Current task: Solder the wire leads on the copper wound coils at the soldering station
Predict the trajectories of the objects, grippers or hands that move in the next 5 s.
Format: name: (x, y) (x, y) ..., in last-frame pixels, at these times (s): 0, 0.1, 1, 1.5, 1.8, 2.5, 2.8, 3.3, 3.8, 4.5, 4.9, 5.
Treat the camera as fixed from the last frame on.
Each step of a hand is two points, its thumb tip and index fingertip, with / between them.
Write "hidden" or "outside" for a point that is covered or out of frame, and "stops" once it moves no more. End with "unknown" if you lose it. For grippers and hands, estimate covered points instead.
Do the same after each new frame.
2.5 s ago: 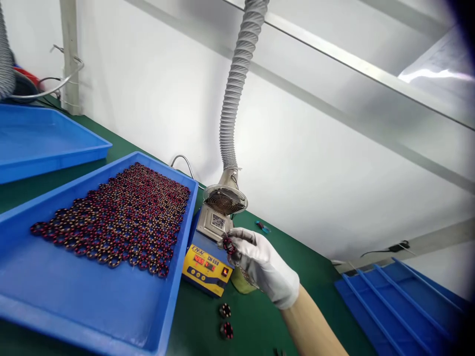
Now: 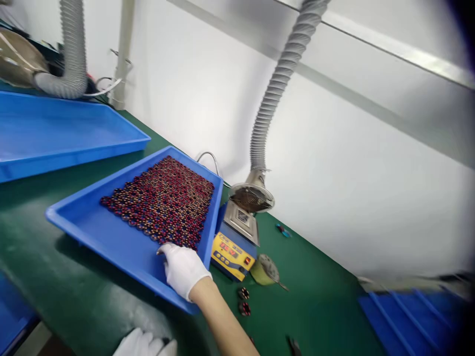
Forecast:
copper wound ring coil: hidden hidden (318, 297) (365, 339) (337, 306) (335, 300) (326, 297) (303, 281) (312, 291) (298, 293) (304, 300) (284, 289)
right hand: (169, 261)/(159, 254) (183, 264)/(172, 256) (346, 325)/(323, 282) (375, 355)/(358, 330) (345, 312)/(315, 274) (322, 297)/(331, 297) (358, 302)/(333, 278) (291, 270)/(277, 261) (317, 297)/(293, 268) (317, 300)/(291, 269) (291, 272)/(277, 266) (291, 273)/(276, 267)

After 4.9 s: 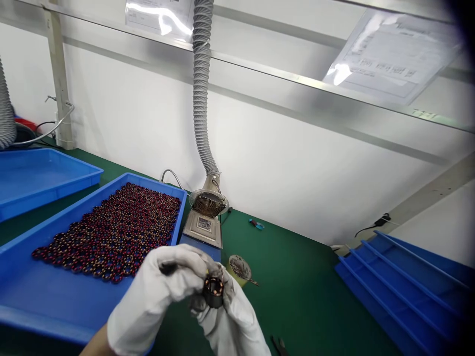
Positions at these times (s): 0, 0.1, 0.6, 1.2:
left hand: (200, 278)/(203, 279) (199, 275)/(203, 267) (215, 280)/(217, 254) (213, 274)/(211, 269)
right hand: (216, 268)/(209, 266) (217, 268)/(209, 267) (211, 290)/(223, 305) (210, 288)/(218, 305)

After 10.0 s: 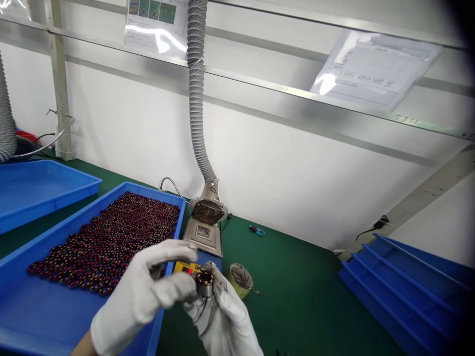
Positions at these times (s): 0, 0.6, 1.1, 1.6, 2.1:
copper wound ring coil: (205, 283) (208, 284) (208, 287) (201, 292) (209, 287)
left hand: (188, 276)/(196, 265) (197, 283)/(205, 289) (196, 287)/(204, 295) (201, 265)/(206, 271) (194, 261)/(191, 256)
right hand: (213, 279)/(202, 266) (211, 276)/(202, 269) (215, 273)/(209, 269) (198, 290)/(201, 301) (209, 288)/(210, 309)

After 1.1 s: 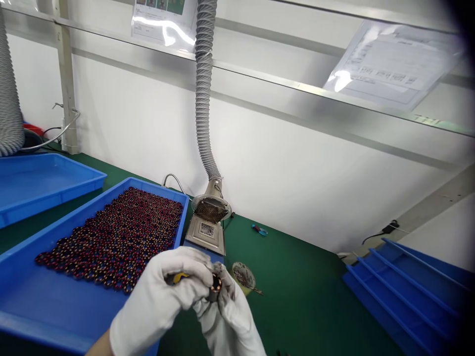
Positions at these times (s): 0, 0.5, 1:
left hand: (202, 287)/(211, 295) (207, 264)/(212, 270) (201, 260)/(197, 255)
right hand: (220, 272)/(214, 268) (203, 289)/(207, 301) (214, 287)/(216, 308)

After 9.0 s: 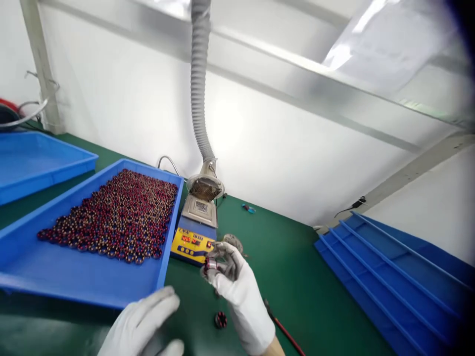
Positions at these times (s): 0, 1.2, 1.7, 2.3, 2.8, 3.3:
copper wound ring coil: (210, 268) (216, 232) (211, 233) (204, 236) stops
left hand: (178, 338)/(173, 297) (207, 236)/(212, 225) (208, 233)/(216, 231) (189, 220)/(197, 223) (190, 221)/(198, 221) (203, 235)/(211, 235)

